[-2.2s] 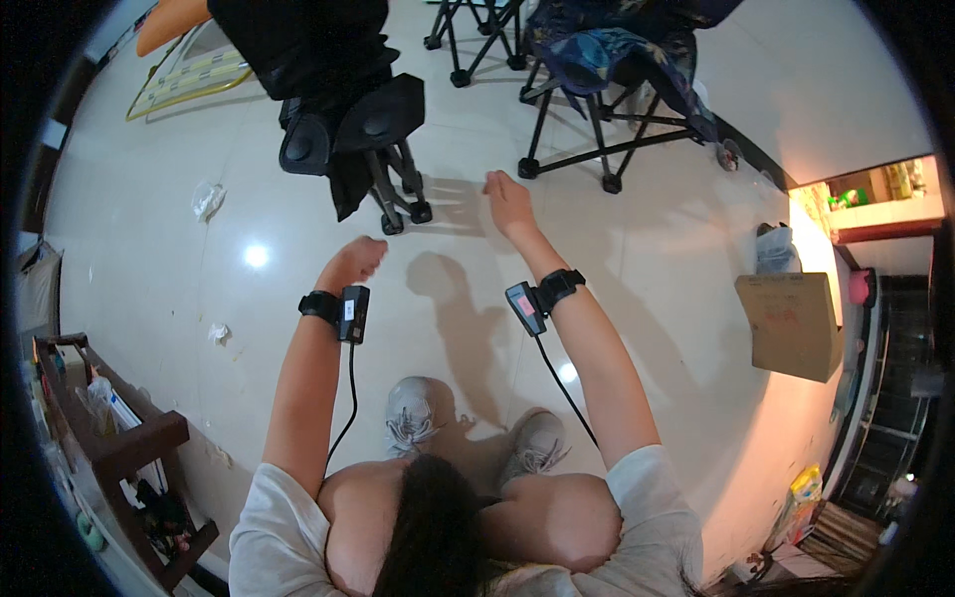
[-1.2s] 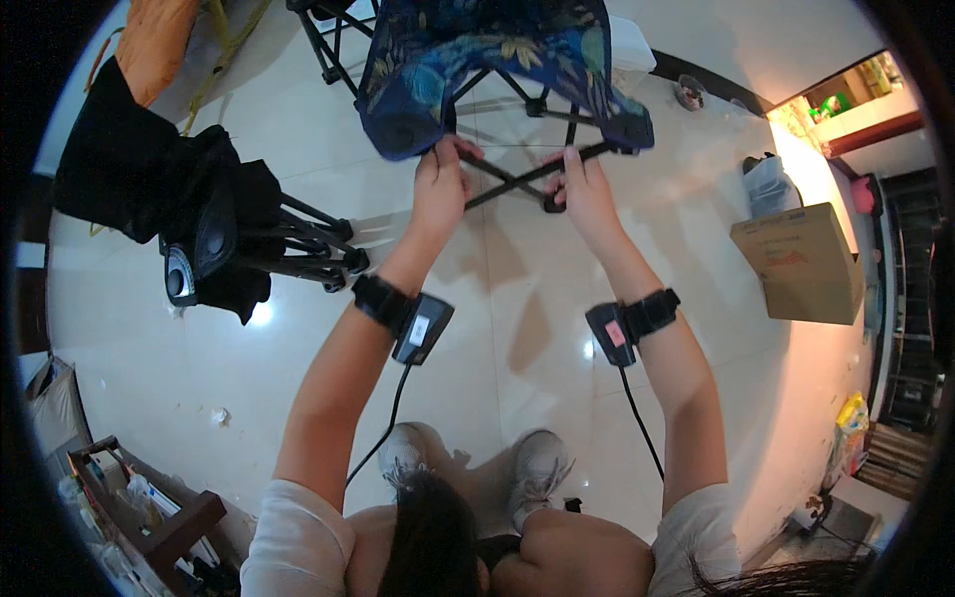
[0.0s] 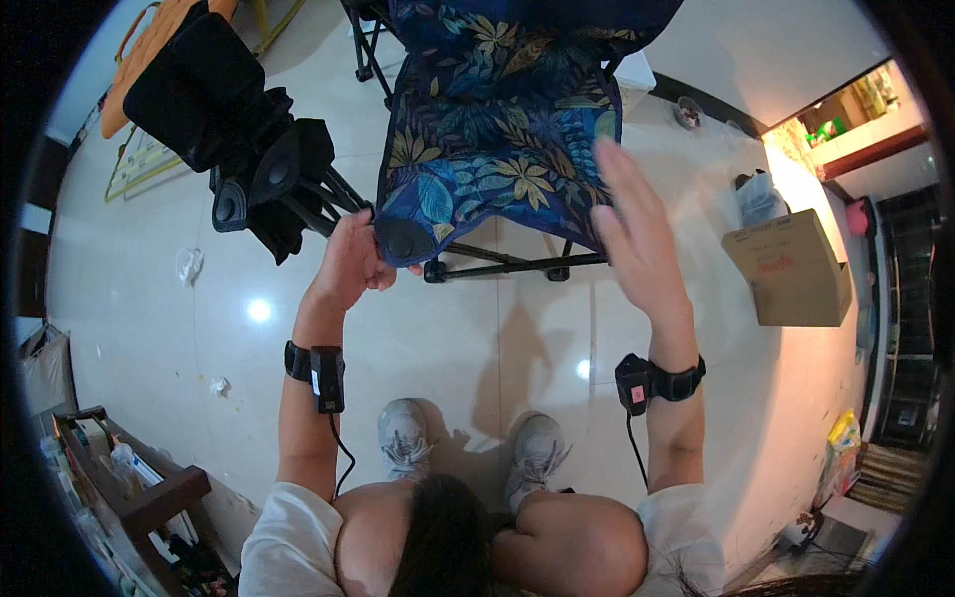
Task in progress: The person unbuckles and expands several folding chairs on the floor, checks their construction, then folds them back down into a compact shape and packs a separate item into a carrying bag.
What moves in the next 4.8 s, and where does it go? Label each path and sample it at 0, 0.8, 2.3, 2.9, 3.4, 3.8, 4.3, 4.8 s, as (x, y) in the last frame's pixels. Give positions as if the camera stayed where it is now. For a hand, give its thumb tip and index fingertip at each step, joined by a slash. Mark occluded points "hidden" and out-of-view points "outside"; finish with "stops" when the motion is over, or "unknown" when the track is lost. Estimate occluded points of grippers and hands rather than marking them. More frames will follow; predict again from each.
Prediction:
blue leaf-patterned folding chair: (504, 119) (506, 133) (514, 95) (515, 61) (500, 72) (509, 66) (507, 65) (502, 80)
left hand: (369, 210)/(410, 240) (408, 230)/(402, 248) (441, 112)/(434, 124) (457, 81)/(410, 75) (471, 87)/(467, 33) (462, 91)/(444, 36) outside outside
right hand: (604, 203)/(600, 155) (479, 207)/(471, 172) (593, 127)/(605, 119) (603, 104)/(610, 91) (549, 62)/(536, 11) (552, 30)/(550, 19) (539, 24)/outside outside

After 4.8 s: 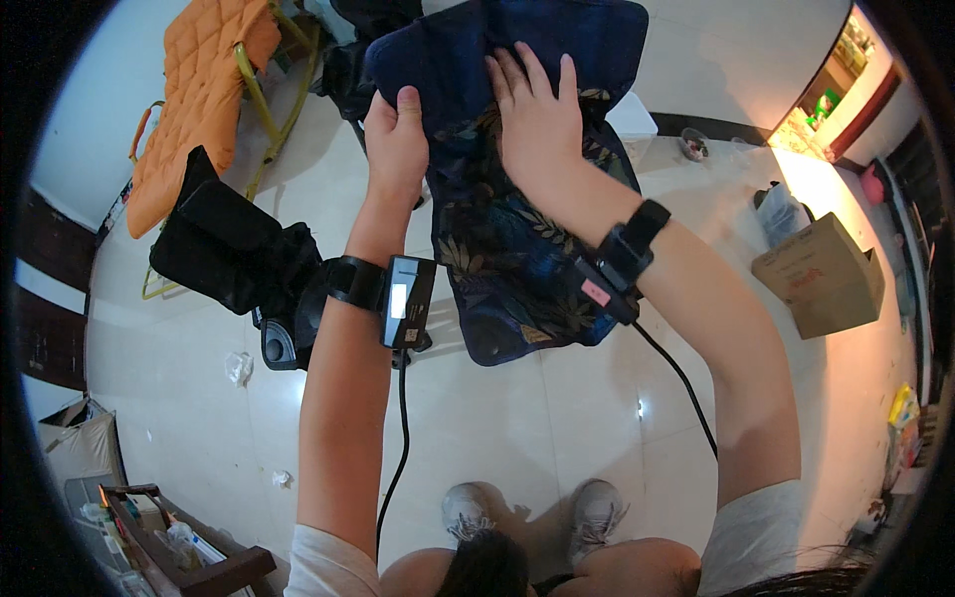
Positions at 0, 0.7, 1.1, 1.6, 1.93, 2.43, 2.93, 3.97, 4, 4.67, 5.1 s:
blue leaf-patterned folding chair: (515, 187) (529, 192) (531, 187) (533, 176) (522, 188) (548, 186) (563, 176) (552, 177) (555, 179) (573, 203) (578, 213)
left hand: (410, 82)/(418, 72) (422, 87)/(435, 73) (416, 88)/(428, 77) (427, 82)/(435, 64) (425, 107)/(420, 100) (450, 143)/(434, 149) (507, 137)/(471, 130) (528, 173)/(524, 167) (537, 181)/(534, 173) (548, 280)/(548, 250) (558, 268)/(559, 248)
right hand: (512, 114)/(503, 59) (488, 142)/(479, 115) (497, 146)/(516, 118) (528, 104)/(526, 77) (572, 128)/(580, 116) (609, 160)/(616, 139) (638, 149)/(620, 139) (624, 205)/(610, 192) (621, 208)/(608, 196) (625, 233)/(617, 220) (602, 246)/(602, 243)

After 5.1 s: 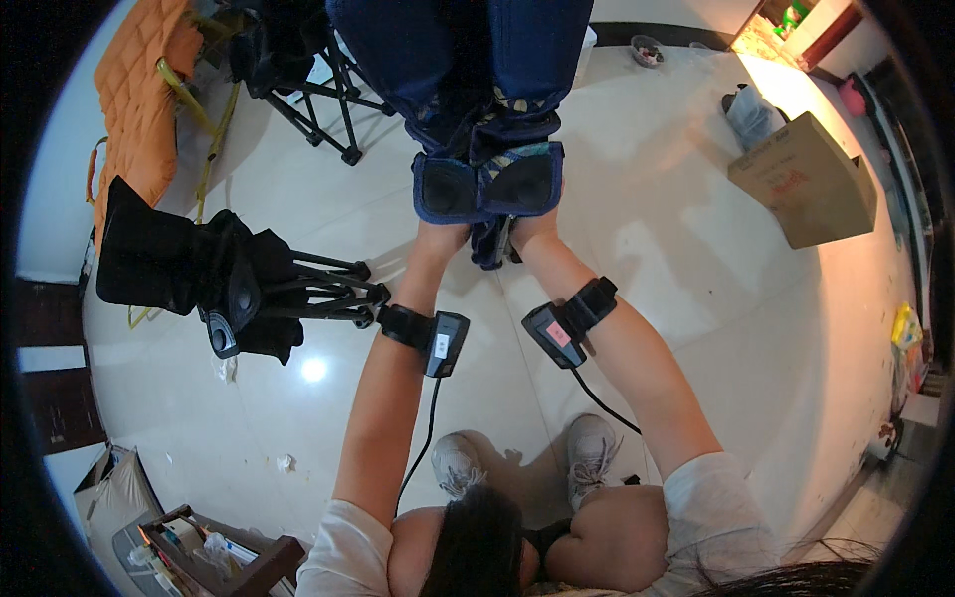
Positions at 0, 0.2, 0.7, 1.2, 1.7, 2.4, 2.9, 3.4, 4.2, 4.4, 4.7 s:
blue leaf-patterned folding chair: (480, 131) (481, 130) (500, 159) (517, 156) (525, 160) (601, 126) (615, 133) (558, 140) (490, 68) (485, 14) outside
left hand: (476, 196)/(473, 175) (477, 197)/(473, 172) (495, 284)/(490, 237) (489, 295)/(461, 241) (467, 282)/(442, 250) (454, 305)/(417, 242) (459, 328)/(425, 290) (456, 300)/(428, 265) (413, 188)/(383, 149) (417, 105)/(398, 77) (440, 20)/(435, 1)
right hand: (509, 161)/(511, 157) (512, 160)/(514, 157) (514, 209)/(506, 193) (522, 268)/(520, 232) (485, 283)/(478, 236) (507, 296)/(505, 244) (497, 304)/(506, 248) (491, 284)/(499, 245) (438, 164)/(438, 136) (479, 62)/(461, 65) outside

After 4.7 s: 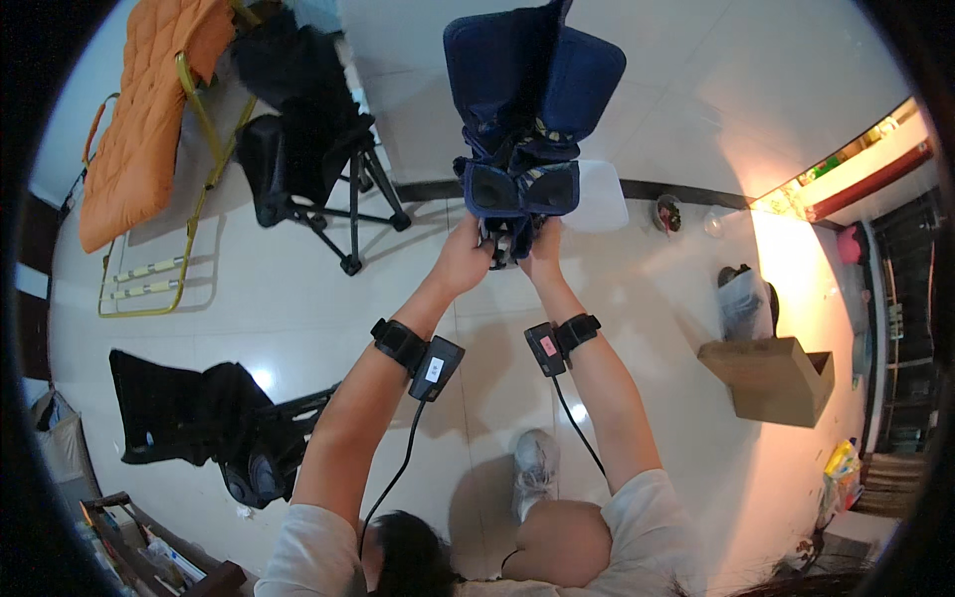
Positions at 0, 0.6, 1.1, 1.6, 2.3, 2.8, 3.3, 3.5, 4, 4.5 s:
blue leaf-patterned folding chair: (522, 149) (545, 134) (550, 118) (559, 123) (568, 133) (584, 132) stops
black folding chair: (231, 425) (231, 425) (231, 425) (231, 425) (231, 425) (231, 425) (231, 425) (255, 452) (296, 415) (437, 220)
left hand: (488, 238)/(490, 202) (533, 189)/(536, 178) (514, 156)/(509, 148) (540, 176)/(521, 154) (522, 167)/(511, 162) (445, 254)/(445, 277) (345, 476)/(339, 480) (336, 477)/(304, 475) (329, 451)/(318, 438) (416, 309)/(414, 306)
right hand: (537, 202)/(524, 189) (556, 175)/(555, 163) (526, 184)/(574, 165) (546, 193)/(562, 177) (529, 196)/(553, 176) (538, 218)/(564, 210) (389, 412)/(387, 386) (325, 467)/(303, 431) (349, 464)/(337, 434) (440, 322)/(450, 294)

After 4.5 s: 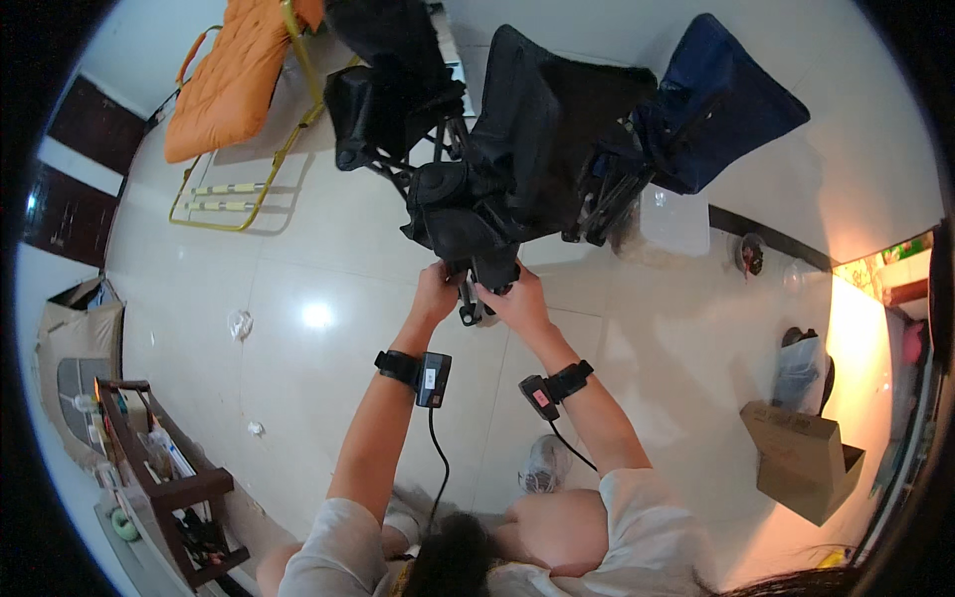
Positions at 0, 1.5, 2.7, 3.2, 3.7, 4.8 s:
black folding chair: (500, 187) (506, 99) (471, 95) (455, 89) (474, 93) (335, 130)
black folding chair: (391, 101) (391, 101) (385, 84) (321, 104) (314, 126) (313, 209)
left hand: (461, 269)/(461, 266) (499, 181)/(503, 165) (363, 152)/(361, 143) (332, 189)/(332, 189) (338, 208)/(337, 210) (318, 284)/(304, 267)
right hand: (479, 285)/(496, 260) (510, 184)/(521, 161) (446, 180)/(484, 168) (436, 170)/(483, 160) (449, 169)/(494, 160) (357, 249)/(371, 194)

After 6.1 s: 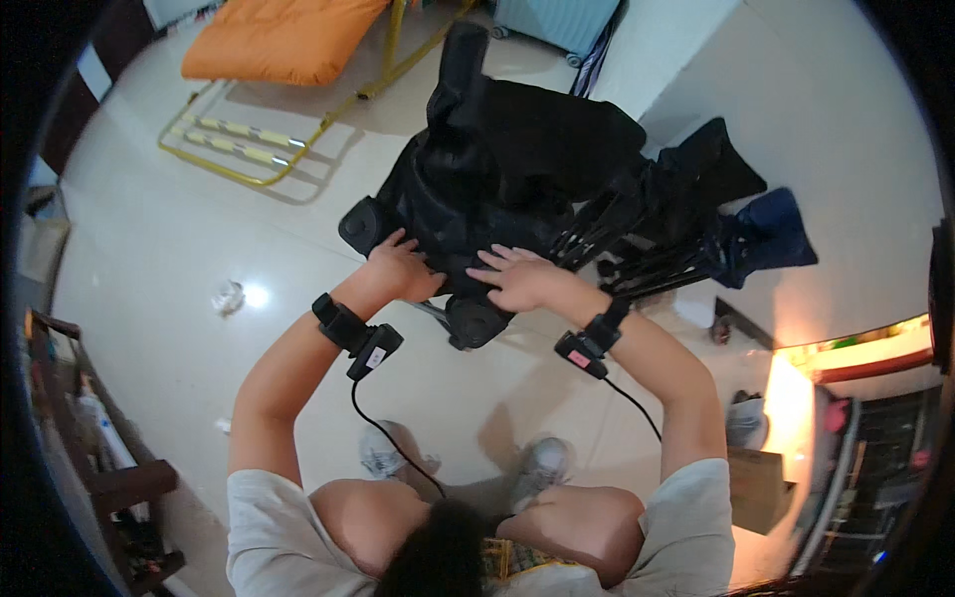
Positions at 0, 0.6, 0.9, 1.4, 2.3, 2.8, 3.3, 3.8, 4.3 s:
black folding chair: (485, 194) (454, 200) (454, 201) (460, 206) (447, 202) (447, 190) (475, 177) (453, 179) (486, 181)
left hand: (436, 278)/(433, 268) (396, 295)/(411, 269) (421, 289)/(419, 266) (421, 302)/(428, 281) (415, 301)/(423, 280) (452, 244)/(463, 209) unknown
right hand: (494, 292)/(473, 267) (439, 269)/(420, 243) (451, 268)/(432, 238) (489, 199)/(474, 166) (446, 148)/(455, 138) (504, 76)/(511, 80) (545, 70)/(539, 62) (486, 87)/(479, 80) (480, 156)/(448, 132)

